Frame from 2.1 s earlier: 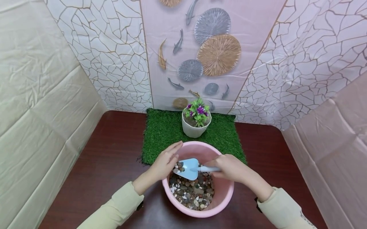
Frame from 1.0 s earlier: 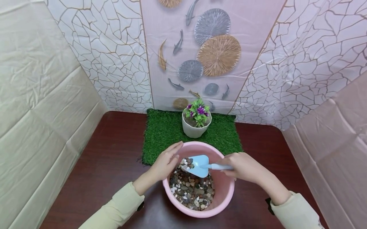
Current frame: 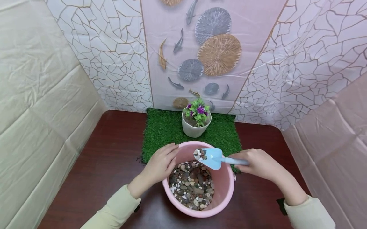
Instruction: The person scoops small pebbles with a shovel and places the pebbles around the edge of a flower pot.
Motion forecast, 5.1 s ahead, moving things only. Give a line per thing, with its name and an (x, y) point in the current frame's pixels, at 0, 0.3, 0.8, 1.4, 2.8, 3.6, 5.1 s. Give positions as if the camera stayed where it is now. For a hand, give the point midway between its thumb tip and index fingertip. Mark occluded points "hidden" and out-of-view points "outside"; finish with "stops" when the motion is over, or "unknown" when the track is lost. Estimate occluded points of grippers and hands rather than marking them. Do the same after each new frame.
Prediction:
light blue garden shovel: (219, 159) (221, 157) (225, 151) (226, 145) (227, 141) (227, 135) (222, 130)
scoop of small pebbles: (201, 155) (204, 152) (207, 145) (211, 139) (213, 135) (214, 130) (212, 124)
left hand: (182, 153) (182, 160) (181, 156) (184, 153) (186, 150) stops
right hand: (235, 162) (238, 159) (241, 154) (243, 150) (242, 147) (241, 140) (234, 133)

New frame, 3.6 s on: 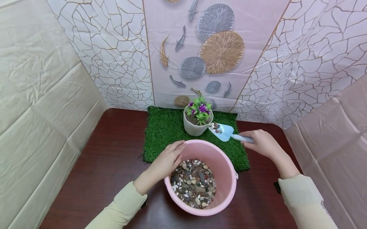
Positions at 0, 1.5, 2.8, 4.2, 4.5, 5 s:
light blue garden shovel: (229, 134) (224, 129) (221, 121) stops
scoop of small pebbles: (216, 128) (214, 123) (212, 120) hidden hidden hidden
right hand: (243, 139) (236, 132) (232, 123) (234, 120) stops

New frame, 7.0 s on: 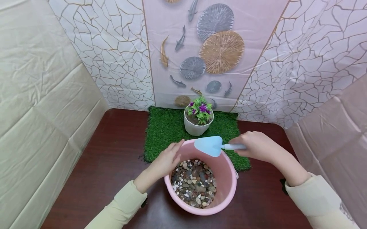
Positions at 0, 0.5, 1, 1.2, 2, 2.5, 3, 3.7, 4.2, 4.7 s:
light blue garden shovel: (218, 146) (213, 157) (208, 166) (206, 169) (204, 175) (202, 174) (195, 173) (193, 174) (194, 176) (193, 177)
right hand: (236, 149) (231, 159) (227, 167) (228, 169) (226, 171) (216, 174) (214, 173) (211, 175) stops

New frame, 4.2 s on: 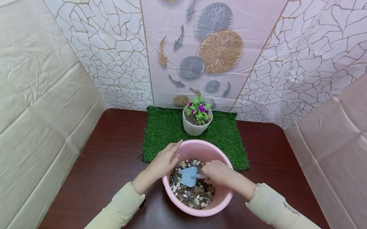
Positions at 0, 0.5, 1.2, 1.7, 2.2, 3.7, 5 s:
light blue garden shovel: (192, 176) (192, 177) (192, 177) (189, 179) (191, 178) (200, 174) (218, 150)
scoop of small pebbles: hidden hidden hidden hidden (175, 182) (181, 174) (198, 147)
right hand: (209, 177) (209, 178) (209, 177) (206, 179) (207, 176) (218, 172) (235, 153)

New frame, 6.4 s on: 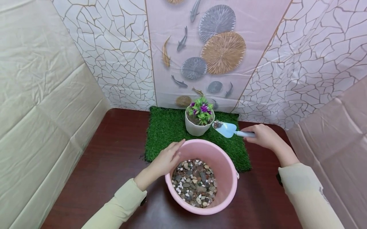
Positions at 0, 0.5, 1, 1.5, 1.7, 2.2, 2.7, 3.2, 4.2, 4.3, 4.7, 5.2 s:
light blue garden shovel: (232, 131) (230, 127) (228, 127) (231, 128) (232, 129) (230, 124) (227, 122) (224, 118) (222, 117) (222, 117) (225, 118) (228, 122)
scoop of small pebbles: (217, 125) (216, 120) (216, 120) (218, 122) (218, 122) (217, 118) (215, 117) hidden hidden hidden hidden hidden
right hand: (245, 136) (242, 130) (240, 130) (242, 131) (243, 132) (241, 128) (238, 124) (235, 121) (237, 120) (237, 120) (239, 122) (241, 125)

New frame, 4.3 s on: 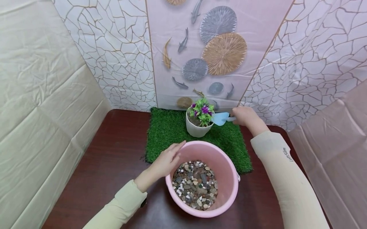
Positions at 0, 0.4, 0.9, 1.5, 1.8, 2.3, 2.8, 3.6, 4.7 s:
light blue garden shovel: (223, 118) (226, 120) (229, 123) (232, 132) (233, 134) (233, 138) (220, 152) (208, 176) (200, 178)
right hand: (238, 121) (240, 124) (242, 126) (246, 135) (249, 138) (249, 142) (238, 154) (222, 177) (214, 178)

